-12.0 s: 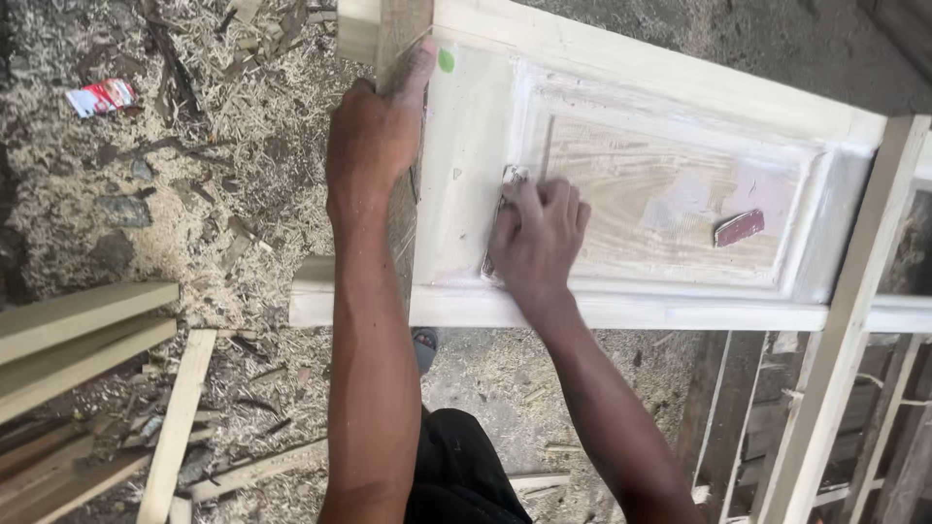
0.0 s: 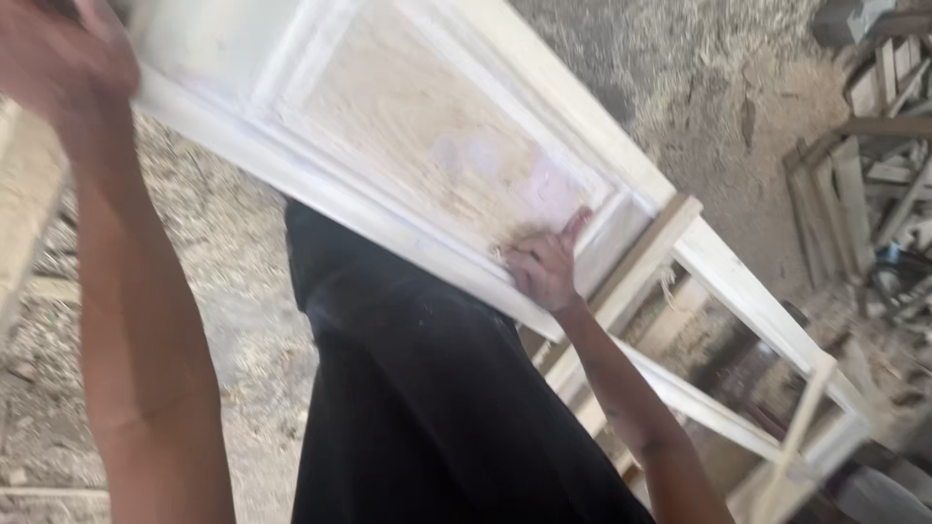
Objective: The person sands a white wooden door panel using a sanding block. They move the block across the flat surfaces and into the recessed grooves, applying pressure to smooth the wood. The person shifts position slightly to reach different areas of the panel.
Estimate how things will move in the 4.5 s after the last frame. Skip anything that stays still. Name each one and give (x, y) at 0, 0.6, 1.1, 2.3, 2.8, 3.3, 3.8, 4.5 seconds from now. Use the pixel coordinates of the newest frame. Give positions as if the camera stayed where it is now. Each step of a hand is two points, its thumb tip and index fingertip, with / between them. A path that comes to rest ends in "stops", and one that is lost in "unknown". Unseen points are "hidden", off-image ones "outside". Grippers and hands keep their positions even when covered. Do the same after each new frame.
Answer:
small folded whitish sandpaper: (504, 252) (409, 149) outside (506, 89) (497, 60) (523, 71) (472, 30) outside
right hand: (501, 255)/(499, 253) (414, 156)/(410, 151) outside (514, 93)/(519, 96) (497, 60)/(504, 60) (514, 67)/(526, 70) (462, 30)/(476, 29) outside

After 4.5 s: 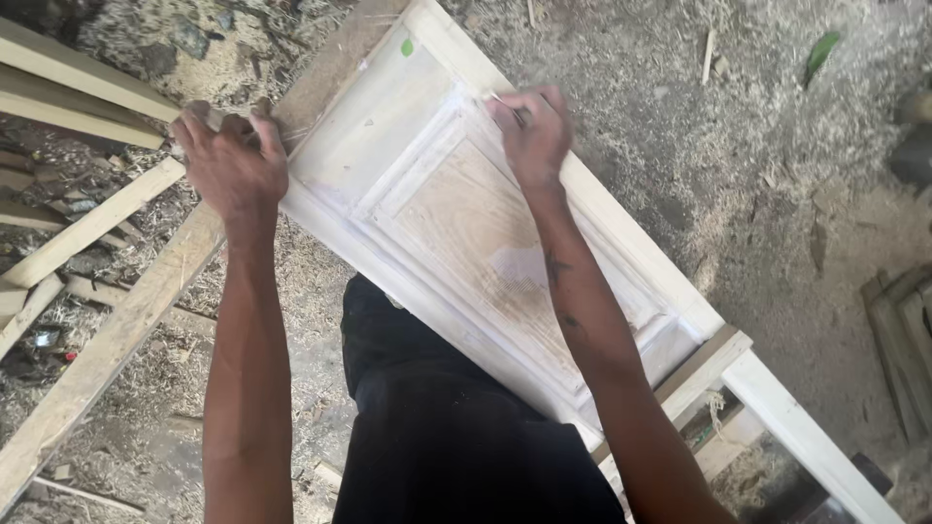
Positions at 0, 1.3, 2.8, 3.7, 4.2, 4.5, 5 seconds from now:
small folded whitish sandpaper: (492, 100) (462, 85) (434, 48) (508, 123) (619, 236) (474, 83) (591, 212)
left hand: (255, 112)/(246, 139) (254, 112)/(250, 142) (253, 116)/(245, 131) (253, 105)/(242, 122) (241, 110)/(241, 125) (242, 105)/(230, 114) (247, 108)/(226, 124)
right hand: (497, 110)/(512, 110) (469, 98)/(486, 101) (443, 63)/(454, 62) (508, 126)/(515, 130) (608, 233)/(612, 239) (485, 102)/(485, 97) (592, 226)/(590, 216)

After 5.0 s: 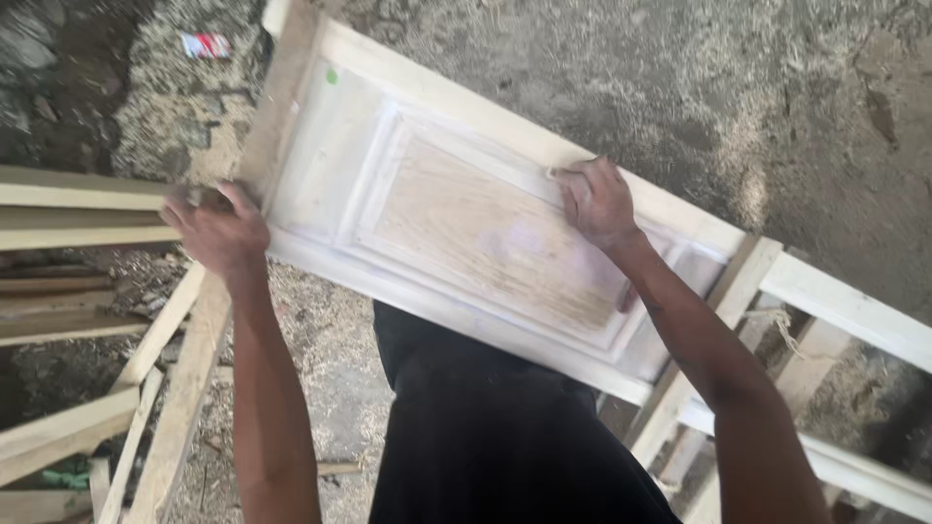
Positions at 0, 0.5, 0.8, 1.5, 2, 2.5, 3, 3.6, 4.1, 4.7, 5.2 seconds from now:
small folded whitish sandpaper: (556, 173) (508, 155) (414, 104) (429, 113) (396, 103) (407, 113) (477, 123) (715, 272) (600, 258) (679, 237) (571, 181)
left hand: (222, 182)/(214, 200) (222, 180)/(226, 204) (224, 179)/(230, 201) (217, 182)/(220, 195) (214, 181)/(225, 199) (224, 184)/(218, 191) (395, 162)/(377, 130) (588, 230)/(579, 183) (591, 249)/(599, 244) (666, 231)/(673, 232) (567, 179)/(573, 177)
right hand: (562, 186)/(556, 177) (505, 166)/(499, 155) (429, 127)/(422, 114) (445, 128)/(433, 120) (423, 118)/(410, 112) (424, 120)/(413, 117) (491, 148)/(481, 133) (703, 277)/(707, 280) (603, 322)/(605, 319) (625, 374)/(633, 377) (624, 363)/(622, 396)

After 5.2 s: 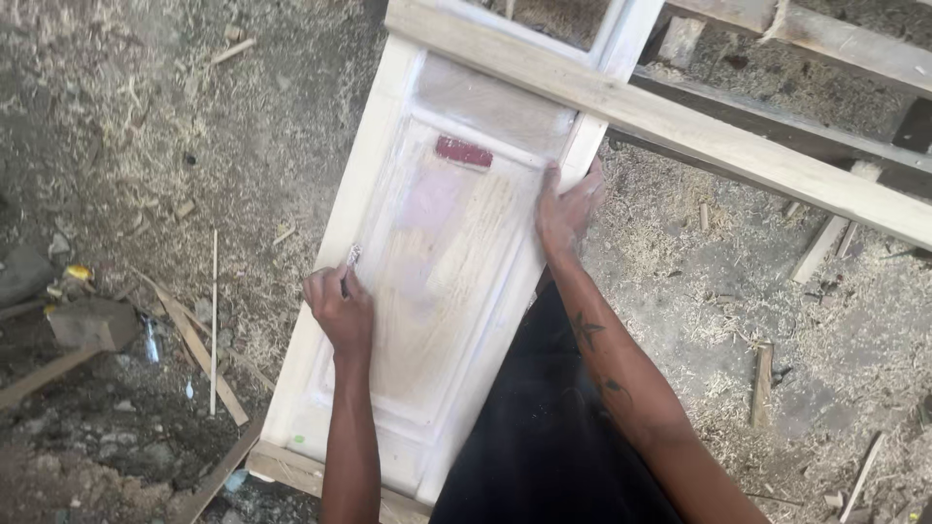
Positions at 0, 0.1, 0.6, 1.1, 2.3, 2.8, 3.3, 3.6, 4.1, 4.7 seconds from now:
small folded whitish sandpaper: (351, 259) (360, 233) (358, 246) (402, 127) (344, 295) (418, 67) (414, 86) (419, 66) (418, 84) (422, 59)
left hand: (349, 264)/(347, 259) (358, 242)/(356, 237) (356, 257)/(356, 250) (398, 148)/(397, 146) (342, 296)/(342, 289) (412, 89)/(412, 86) (406, 107)/(405, 103) (414, 91)/(413, 86) (413, 101)/(416, 94) (415, 73)/(415, 72)

